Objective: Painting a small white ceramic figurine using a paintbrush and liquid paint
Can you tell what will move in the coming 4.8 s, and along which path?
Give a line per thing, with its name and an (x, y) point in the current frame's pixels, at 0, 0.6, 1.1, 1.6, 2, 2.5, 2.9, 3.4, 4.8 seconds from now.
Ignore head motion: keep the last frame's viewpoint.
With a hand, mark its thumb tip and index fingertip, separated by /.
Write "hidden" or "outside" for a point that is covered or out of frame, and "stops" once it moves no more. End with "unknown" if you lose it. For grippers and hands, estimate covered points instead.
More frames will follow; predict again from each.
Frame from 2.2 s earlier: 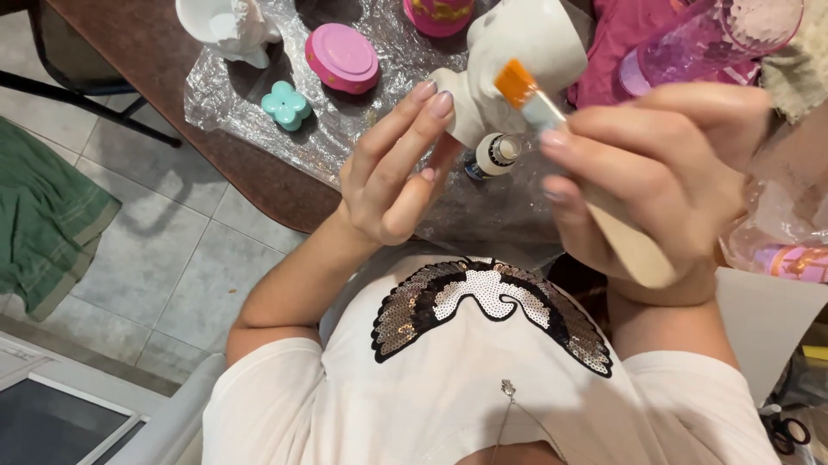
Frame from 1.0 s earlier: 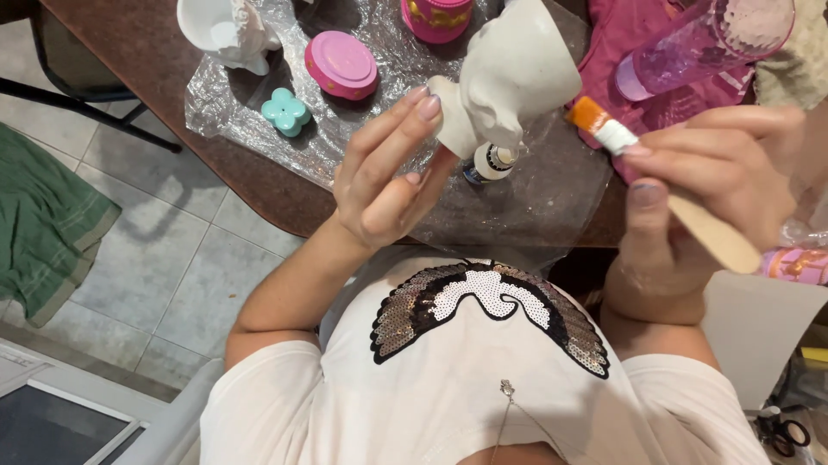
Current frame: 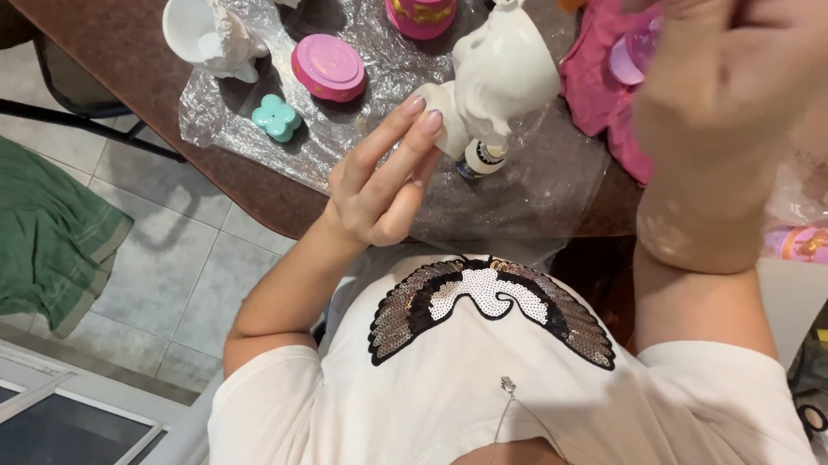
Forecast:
white ceramic figurine pot: (494, 78) (481, 79) (483, 79) (488, 80) (488, 87) (487, 90) (479, 90) (479, 95) (495, 96)
wooden paintbrush with orange bristles: (634, 6) (647, 64) (707, 109) (612, 168) (708, 173) (578, 176) (625, 151) (594, 200) (552, 243)
left hand: (443, 141)/(406, 189) (447, 142)/(398, 177) (451, 158)/(374, 158) (453, 163)/(370, 137) (452, 165)/(370, 134) (454, 168)/(375, 160) (450, 164)/(378, 175) (448, 173)/(364, 170) (453, 175)/(375, 143)
right hand: outside/(618, 30) (642, 39)/(593, 52) (699, 130)/(663, 97) (600, 171)/(579, 148) (679, 167)/(648, 155) (557, 171)/(545, 149) (608, 131)/(580, 140) (570, 199)/(553, 185) (538, 247)/(533, 225)

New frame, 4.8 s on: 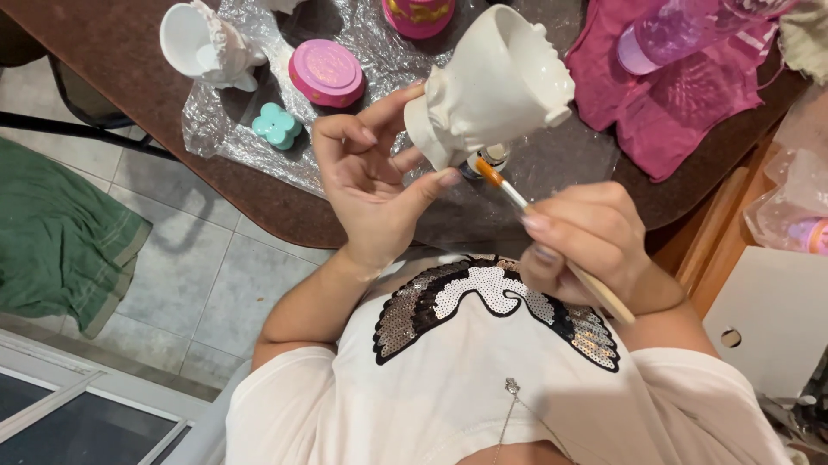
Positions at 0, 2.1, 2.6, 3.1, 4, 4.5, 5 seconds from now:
white ceramic figurine pot: (489, 88) (449, 84) (457, 80) (438, 80) (423, 83) (410, 103) (411, 114)
wooden paintbrush with orange bristles: (554, 239) hidden (479, 44) (446, 54) (530, 102) (583, 132) (537, 139)
left hand: (450, 172)/(368, 142) (373, 108)/(420, 103) (419, 99)/(432, 97) (405, 93)/(421, 82) (383, 98)/(416, 86) (355, 120)/(411, 85) (360, 130)/(407, 94)

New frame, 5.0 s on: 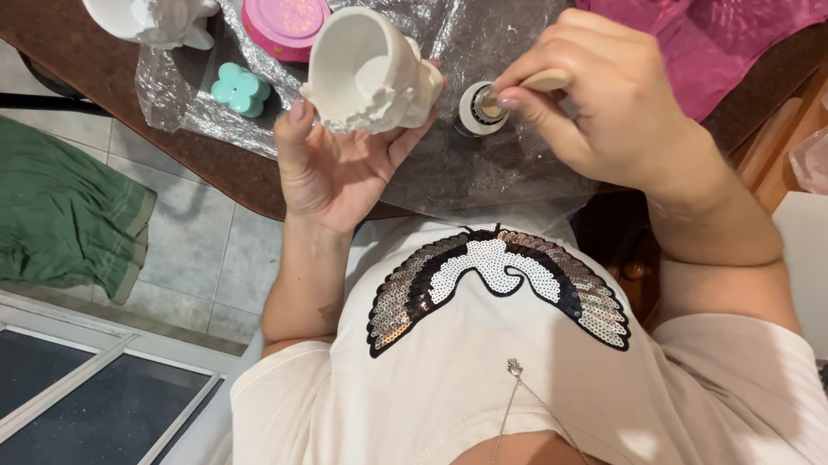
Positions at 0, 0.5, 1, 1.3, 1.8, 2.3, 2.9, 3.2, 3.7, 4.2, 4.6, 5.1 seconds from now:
white ceramic figurine pot: (371, 74) (375, 94) (386, 147) (381, 131) (373, 120) (370, 124) (370, 123) (372, 120) (371, 123) (375, 120) (360, 121) (353, 111)
wooden paintbrush with orange bristles: (524, 89) (592, 105) (591, 131) (572, 185) (556, 203) (515, 194) (510, 209) (505, 214) (539, 223) (501, 169) (484, 181) (485, 210)
left hand: (303, 107)/(369, 45) (304, 132)/(382, 61) (307, 171)/(406, 101) (297, 156)/(413, 87) (287, 150)/(433, 79) (282, 154)/(440, 84) (279, 144)/(443, 85) (282, 145)/(446, 85) (285, 155)/(431, 80) (317, 169)/(379, 70) (298, 169)/(374, 61) (292, 160)/(369, 60)
right hand: (499, 89)/(506, 86) (573, 115)/(567, 95) (620, 134)/(597, 128) (597, 189)/(580, 180) (573, 223)/(568, 207) (530, 237)/(526, 213) (524, 252)/(525, 225) (524, 262)/(524, 232) (556, 246)/(541, 225) (503, 187)/(491, 175) (490, 209)/(486, 187) (484, 237)/(479, 209)

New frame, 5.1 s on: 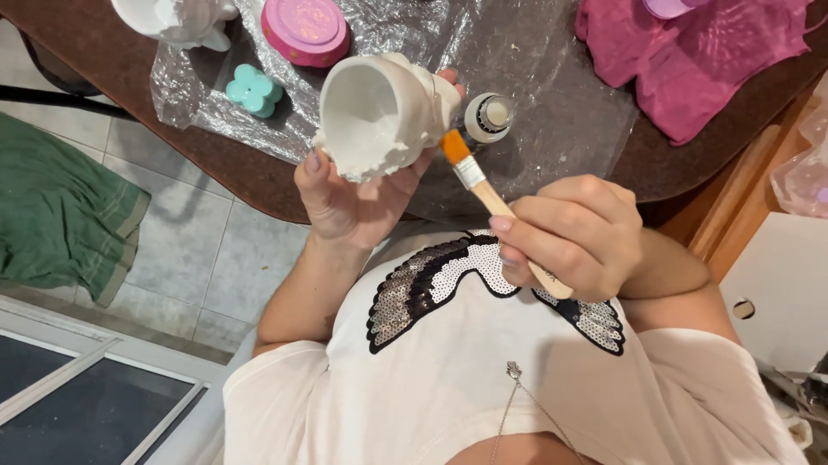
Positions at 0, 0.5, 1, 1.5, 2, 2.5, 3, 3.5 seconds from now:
white ceramic figurine pot: (382, 114) (382, 104) (379, 102) (381, 117) (402, 145) (400, 155) (398, 144) (388, 130)
wooden paintbrush with orange bristles: (505, 216) (504, 202) (519, 219) (618, 181) (622, 163) (596, 123) (563, 127) (592, 150)
left hand: (324, 156)/(398, 67) (298, 133)/(421, 69) (290, 131)/(436, 74) (292, 143)/(436, 82) (312, 160)/(439, 99) (317, 174)/(425, 105) (323, 170)/(425, 93) (318, 161)/(411, 93)
right hand: (503, 242)/(498, 215) (517, 235)/(512, 210) (527, 249)/(522, 225) (647, 209)/(614, 178) (660, 159)/(609, 149) (585, 136)/(574, 124) (547, 147)/(546, 126) (628, 179)/(604, 161)

